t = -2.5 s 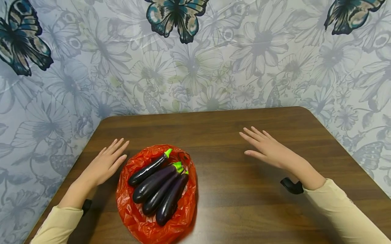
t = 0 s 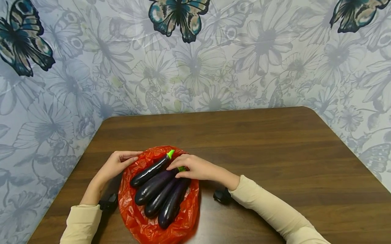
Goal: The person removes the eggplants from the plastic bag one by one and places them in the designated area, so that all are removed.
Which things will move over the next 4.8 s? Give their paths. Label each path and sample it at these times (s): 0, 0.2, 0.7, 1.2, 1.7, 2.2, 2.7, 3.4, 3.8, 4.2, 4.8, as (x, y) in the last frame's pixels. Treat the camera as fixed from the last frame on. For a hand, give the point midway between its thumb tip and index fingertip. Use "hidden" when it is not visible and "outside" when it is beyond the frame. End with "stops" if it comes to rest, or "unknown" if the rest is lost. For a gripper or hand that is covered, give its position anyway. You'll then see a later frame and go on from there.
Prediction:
dark purple eggplant: (156, 184) (157, 184) (155, 184) (155, 184) (156, 182) (162, 175) (185, 156) (214, 139) (221, 134) (223, 133) (224, 135)
right hand: (170, 175) (169, 175) (167, 175) (168, 175) (169, 174) (175, 169) (199, 153) (226, 140) (232, 135) stops

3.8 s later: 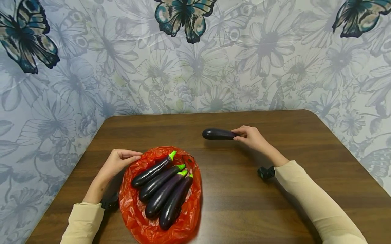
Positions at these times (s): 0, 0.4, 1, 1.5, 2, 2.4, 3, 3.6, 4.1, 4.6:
right hand: (233, 136) (234, 134) (235, 135) (235, 135) (233, 134) (224, 131) (183, 168) (182, 183) (184, 188) (184, 186)

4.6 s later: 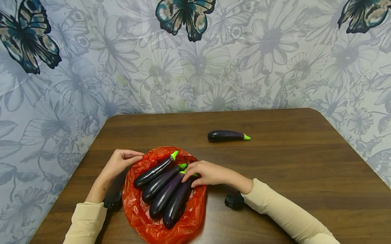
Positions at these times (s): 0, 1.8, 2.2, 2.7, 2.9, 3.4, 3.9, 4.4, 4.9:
dark purple eggplant: (179, 201) (174, 184) (181, 169) (193, 159) (200, 155) (217, 147) (225, 146) (226, 147) (228, 145)
right hand: (186, 186) (187, 177) (194, 166) (207, 158) (213, 155) (229, 148) (236, 148) (238, 148) (240, 146)

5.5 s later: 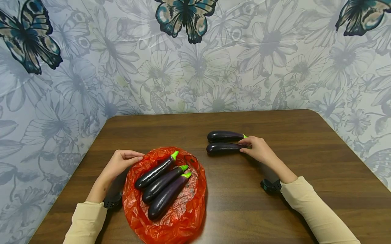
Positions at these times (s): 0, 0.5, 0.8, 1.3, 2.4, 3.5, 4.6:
dark purple eggplant: (167, 196) (167, 196) (167, 196) (167, 196) (167, 196) (165, 190) (200, 142)
right hand: (239, 147) (239, 147) (239, 148) (229, 149) (178, 177) (177, 182) (214, 143)

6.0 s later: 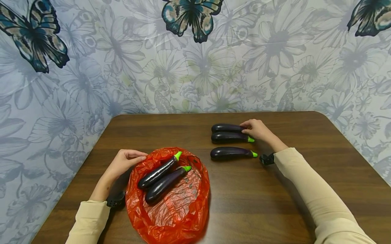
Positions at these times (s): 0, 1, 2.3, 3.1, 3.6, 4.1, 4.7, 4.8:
dark purple eggplant: (167, 184) (167, 184) (167, 184) (168, 181) (167, 182) (170, 179) (183, 164) (187, 160)
right hand: (242, 129) (242, 127) (182, 171) (183, 172) (181, 172) (184, 169) (201, 158) (204, 155)

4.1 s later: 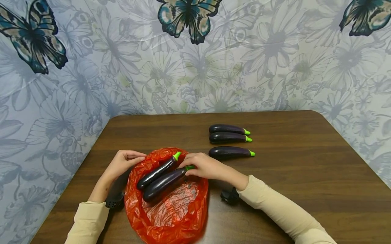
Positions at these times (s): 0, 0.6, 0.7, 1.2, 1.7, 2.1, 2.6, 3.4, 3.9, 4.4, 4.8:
dark purple eggplant: (166, 182) (181, 168) (184, 163) (205, 144) (218, 129) (228, 122) (231, 119) (228, 123) stops
right hand: (181, 173) (198, 161) (201, 158) (221, 142) (234, 131) (243, 124) (245, 121) (242, 124) stops

